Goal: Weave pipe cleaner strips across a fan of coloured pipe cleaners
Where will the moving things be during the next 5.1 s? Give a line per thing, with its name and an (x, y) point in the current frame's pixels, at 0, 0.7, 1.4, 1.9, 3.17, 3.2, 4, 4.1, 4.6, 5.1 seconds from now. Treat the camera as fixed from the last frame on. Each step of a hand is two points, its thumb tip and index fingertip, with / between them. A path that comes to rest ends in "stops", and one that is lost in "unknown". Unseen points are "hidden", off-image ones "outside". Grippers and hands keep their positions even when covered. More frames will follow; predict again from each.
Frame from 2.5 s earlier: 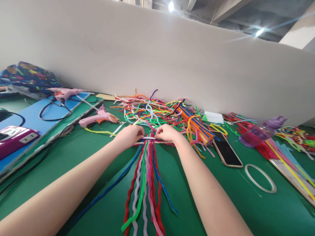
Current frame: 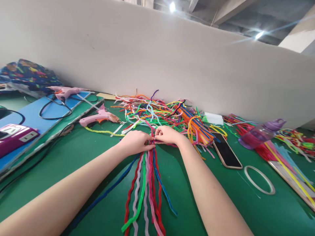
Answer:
left hand: (155, 145)/(153, 142) (154, 145)/(153, 142) (154, 145)/(153, 142) (153, 145)/(150, 144) (145, 137)/(145, 137) (146, 137)/(145, 136) (144, 136)/(146, 137) (145, 136)/(146, 138) (146, 135)/(144, 137) (140, 142)/(144, 137)
right hand: (156, 138)/(156, 138) (156, 136)/(156, 137) (156, 134)/(155, 134) (154, 135)/(152, 137) (151, 132)/(149, 132) (150, 134)/(148, 133) (151, 125)/(148, 127) (150, 119)/(146, 121) (142, 151)/(141, 142) (143, 149)/(140, 143)

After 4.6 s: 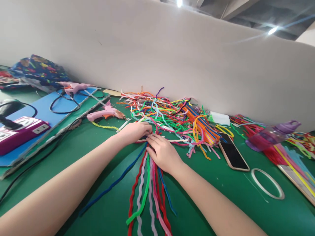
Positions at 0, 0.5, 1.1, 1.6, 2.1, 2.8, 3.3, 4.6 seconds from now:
left hand: (151, 132)/(149, 134) (145, 138)/(149, 134) (146, 127)/(148, 126) (151, 130)/(152, 133) (152, 131)/(152, 134) (150, 133)/(151, 134) (148, 136)/(152, 134) (152, 130)/(152, 133)
right hand: (147, 148)/(146, 138) (148, 146)/(145, 140) (157, 139)/(151, 134) (159, 140)/(155, 142) (159, 140)/(155, 142) (157, 141)/(150, 138) (156, 142)/(149, 138) (165, 137)/(159, 141)

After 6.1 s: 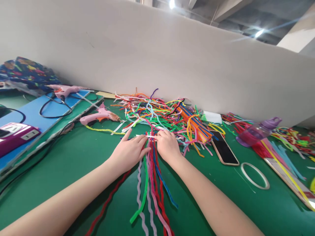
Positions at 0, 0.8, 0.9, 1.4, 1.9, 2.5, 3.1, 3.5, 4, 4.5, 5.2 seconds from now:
left hand: (151, 148)/(151, 140) (150, 145)/(145, 141) (149, 144)/(147, 137) (149, 145)/(152, 140) (148, 144)/(147, 141) (142, 141)/(143, 143) (143, 142)/(147, 137) (142, 144)/(149, 139) (140, 144)/(148, 140) (141, 143)/(148, 137) (142, 143)/(149, 139)

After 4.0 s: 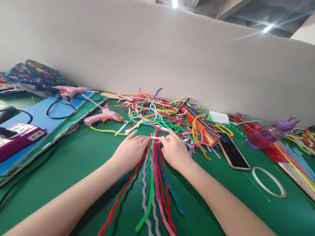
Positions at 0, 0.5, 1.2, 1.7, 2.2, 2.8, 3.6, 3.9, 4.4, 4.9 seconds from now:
left hand: (144, 145)/(152, 141) (145, 144)/(151, 137) (145, 144)/(152, 140) (145, 144)/(149, 142) (144, 141)/(147, 138) (146, 141)/(144, 141) (146, 141)/(144, 142) (147, 140)/(144, 141) (146, 139)/(145, 141) (152, 141)/(153, 141)
right hand: (165, 143)/(160, 142) (160, 146)/(152, 140) (163, 143)/(156, 141) (166, 142)/(160, 142) (167, 140)/(162, 138) (161, 142)/(163, 145) (148, 156)/(144, 146) (148, 155)/(144, 146) (149, 155)/(144, 146) (160, 139)/(158, 140)

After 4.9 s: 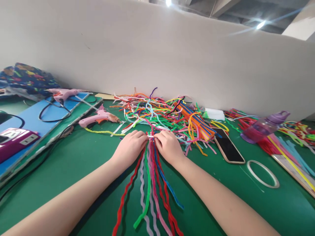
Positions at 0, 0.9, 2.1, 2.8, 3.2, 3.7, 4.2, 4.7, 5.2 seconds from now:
left hand: (148, 140)/(149, 140) (145, 139)/(147, 145) (147, 138)/(149, 141) (143, 140)/(143, 142) (145, 141)/(144, 142) (145, 140)/(145, 142) (144, 140)/(143, 139) (144, 140)/(147, 137) (146, 139)/(148, 135)

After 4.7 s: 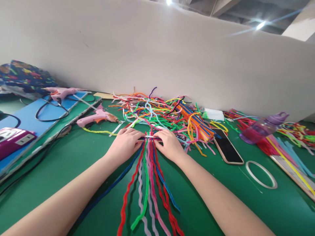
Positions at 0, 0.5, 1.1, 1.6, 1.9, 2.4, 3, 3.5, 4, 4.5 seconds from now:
left hand: (143, 141)/(146, 138) (144, 140)/(147, 135) (143, 141)/(141, 142) (144, 142)/(144, 142) (150, 145)/(151, 143) (148, 148)/(153, 147) (149, 150)/(153, 146) (157, 161)/(159, 143) (162, 186)/(167, 153) (163, 186)/(166, 154)
right hand: (156, 140)/(154, 138) (155, 141)/(152, 139) (156, 141)/(155, 141) (156, 142)/(155, 142) (155, 141)/(154, 142) (155, 142)/(153, 142) (154, 142)/(151, 138) (162, 131)/(156, 130) (179, 121)/(173, 120) (161, 128)/(160, 130)

